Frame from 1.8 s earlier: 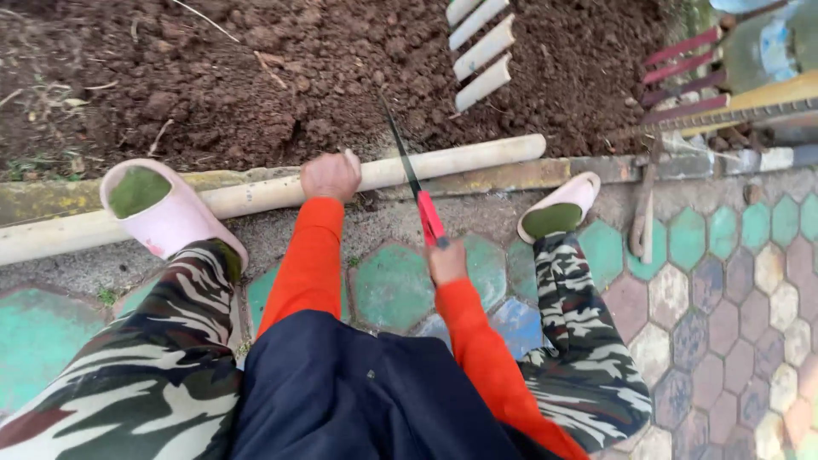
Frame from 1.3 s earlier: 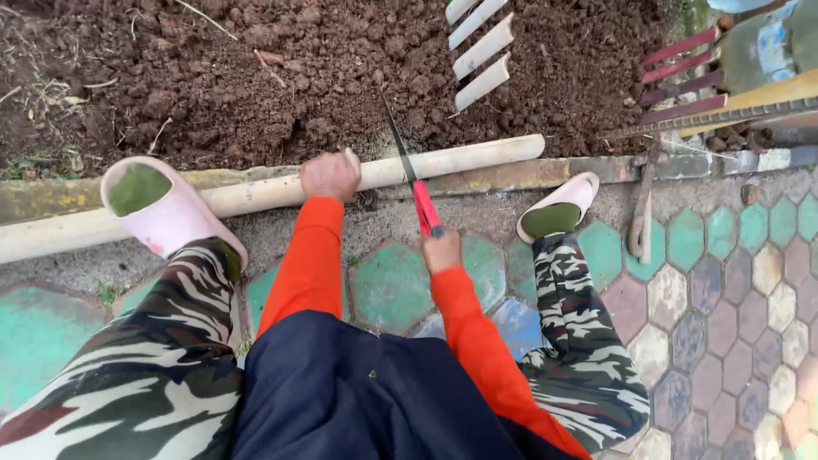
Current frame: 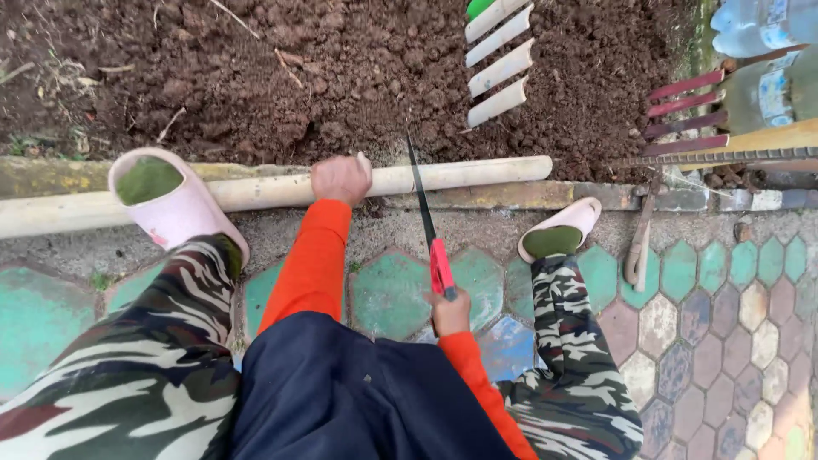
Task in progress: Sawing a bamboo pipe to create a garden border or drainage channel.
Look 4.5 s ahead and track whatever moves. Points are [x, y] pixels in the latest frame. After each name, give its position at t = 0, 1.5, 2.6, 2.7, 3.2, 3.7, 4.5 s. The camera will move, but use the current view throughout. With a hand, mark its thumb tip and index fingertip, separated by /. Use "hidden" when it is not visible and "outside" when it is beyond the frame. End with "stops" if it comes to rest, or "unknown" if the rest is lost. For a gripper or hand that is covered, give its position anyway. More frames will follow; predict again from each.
hand saw with red handle: [431, 230] [427, 223] [418, 165] [418, 169] [423, 185] [423, 199] [415, 167]
right hand: [428, 293]/[434, 293] [422, 279]/[429, 277] [422, 223]/[429, 228] [420, 230]/[426, 232] [426, 245]/[434, 247] [426, 262]/[431, 265] [421, 227]/[426, 230]

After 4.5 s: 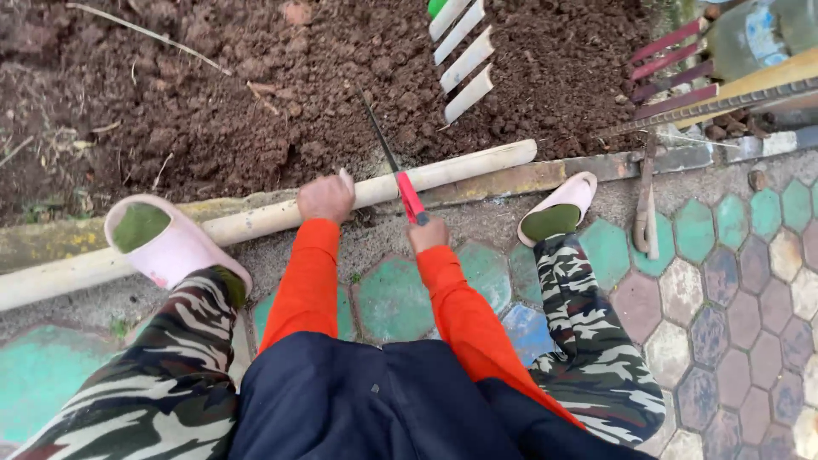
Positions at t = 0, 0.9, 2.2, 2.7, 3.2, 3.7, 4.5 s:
hand saw with red handle: [397, 172] [407, 189] [415, 228] [416, 225] [421, 227] [433, 243] [410, 192]
right hand: [412, 230]/[419, 232] [417, 247]/[422, 248] [422, 277]/[427, 270] [419, 274]/[427, 269] [430, 280]/[438, 274] [442, 299]/[450, 292] [421, 252]/[429, 255]

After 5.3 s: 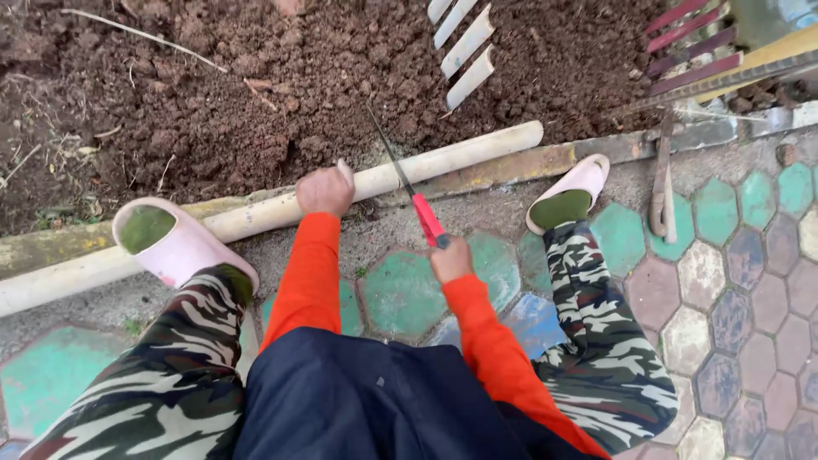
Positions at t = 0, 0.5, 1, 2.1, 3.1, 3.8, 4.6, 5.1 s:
hand saw with red handle: [413, 192] [405, 177] [410, 186] [447, 214] [421, 206] [447, 250] [433, 219] [441, 232]
right hand: [430, 250]/[436, 254] [423, 230]/[427, 232] [428, 243]/[433, 245] [456, 274]/[461, 279] [437, 263]/[450, 253] [466, 316]/[476, 310] [452, 281]/[465, 272] [461, 298]/[468, 294]

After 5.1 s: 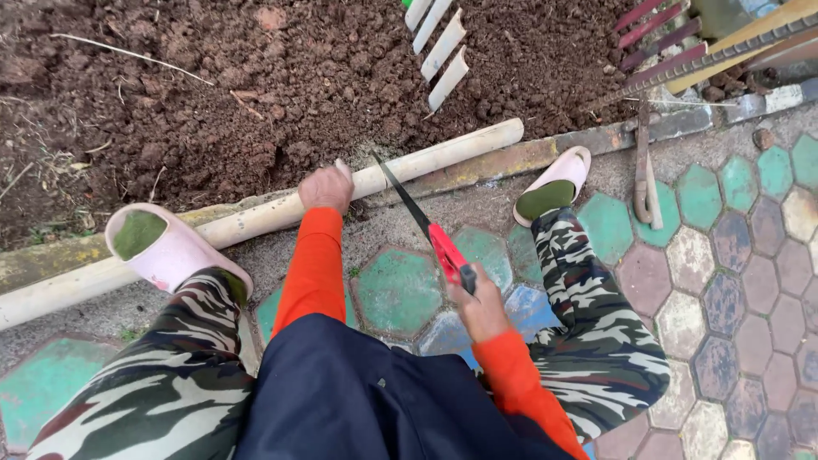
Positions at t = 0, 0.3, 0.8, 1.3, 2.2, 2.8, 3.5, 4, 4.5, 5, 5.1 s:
hand saw with red handle: [427, 224] [411, 201] [415, 208] [414, 207] [414, 209] [434, 239] [411, 209] [407, 202] [404, 195] [398, 180] [408, 203]
left hand: [341, 175]/[338, 178] [345, 162]/[339, 188] [343, 161]/[338, 184] [343, 161]/[337, 184] [341, 156]/[338, 185] stops
right hand: [450, 286]/[457, 282] [432, 256]/[444, 251] [430, 267]/[444, 261] [435, 264]/[444, 259] [432, 268]/[443, 262] [452, 304]/[459, 299] [426, 266]/[438, 261] [428, 261]/[439, 255] [421, 252]/[433, 249] [413, 235]/[422, 231] [426, 262]/[434, 258]

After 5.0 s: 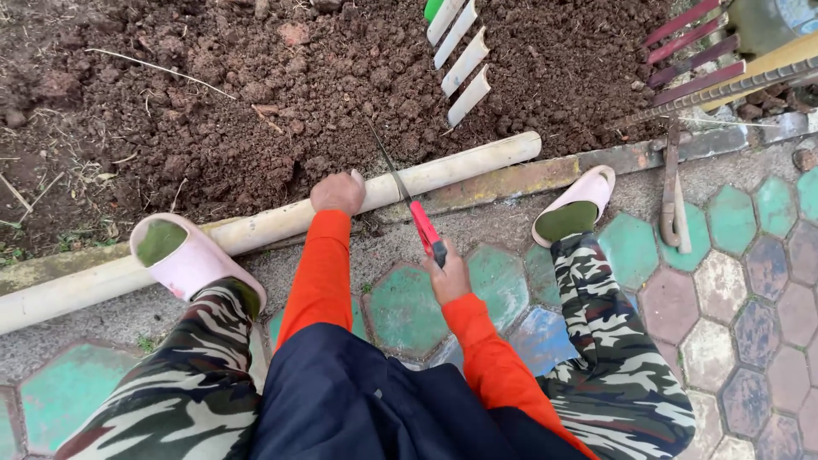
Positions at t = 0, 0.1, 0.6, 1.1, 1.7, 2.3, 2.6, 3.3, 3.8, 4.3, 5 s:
hand saw with red handle: [410, 201] [420, 223] [422, 234] [433, 250] [430, 247] [413, 205] [427, 242] [406, 191] [400, 175] [403, 176] [425, 229]
right hand: [424, 257]/[434, 253] [437, 285]/[445, 281] [436, 293]/[443, 284] [449, 312]/[453, 308] [443, 312]/[449, 309] [428, 264]/[432, 258] [437, 289]/[441, 276] [420, 246]/[423, 239] [419, 233]/[421, 227] [417, 226]/[422, 227] [439, 291]/[441, 282]

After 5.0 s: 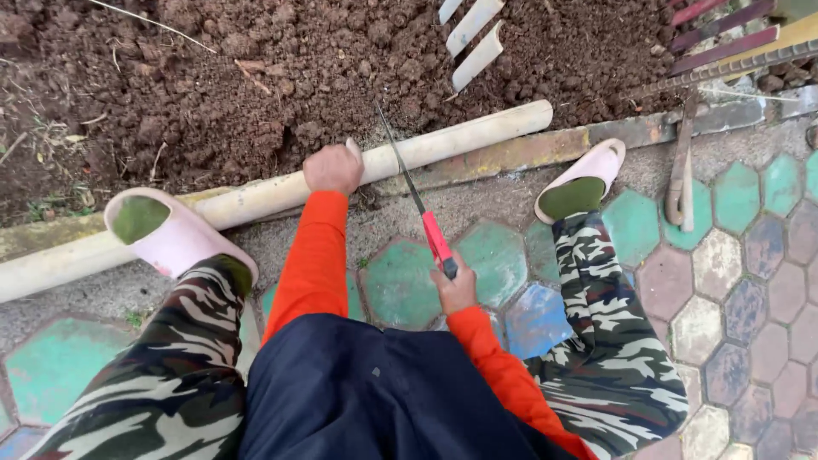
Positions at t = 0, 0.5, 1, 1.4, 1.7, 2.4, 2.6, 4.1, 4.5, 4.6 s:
hand saw with red handle: [422, 208] [415, 192] [409, 175] [416, 188] [421, 173] [417, 176] [411, 177] hidden [438, 171] [433, 178]
left hand: [351, 140]/[344, 164] [353, 142]/[345, 169] [354, 144]/[347, 170] [356, 144]/[346, 166] [365, 145]/[356, 166] [250, 124]/[242, 111] [265, 154]/[256, 140] [320, 201]/[307, 175] [330, 202]/[314, 175] [330, 193]/[317, 173]
right hand: [435, 274]/[437, 264] [427, 254]/[431, 247] [426, 231]/[428, 229] [430, 252]/[434, 246] [431, 244]/[439, 235] [432, 231]/[435, 223] [429, 229]/[433, 223] unknown

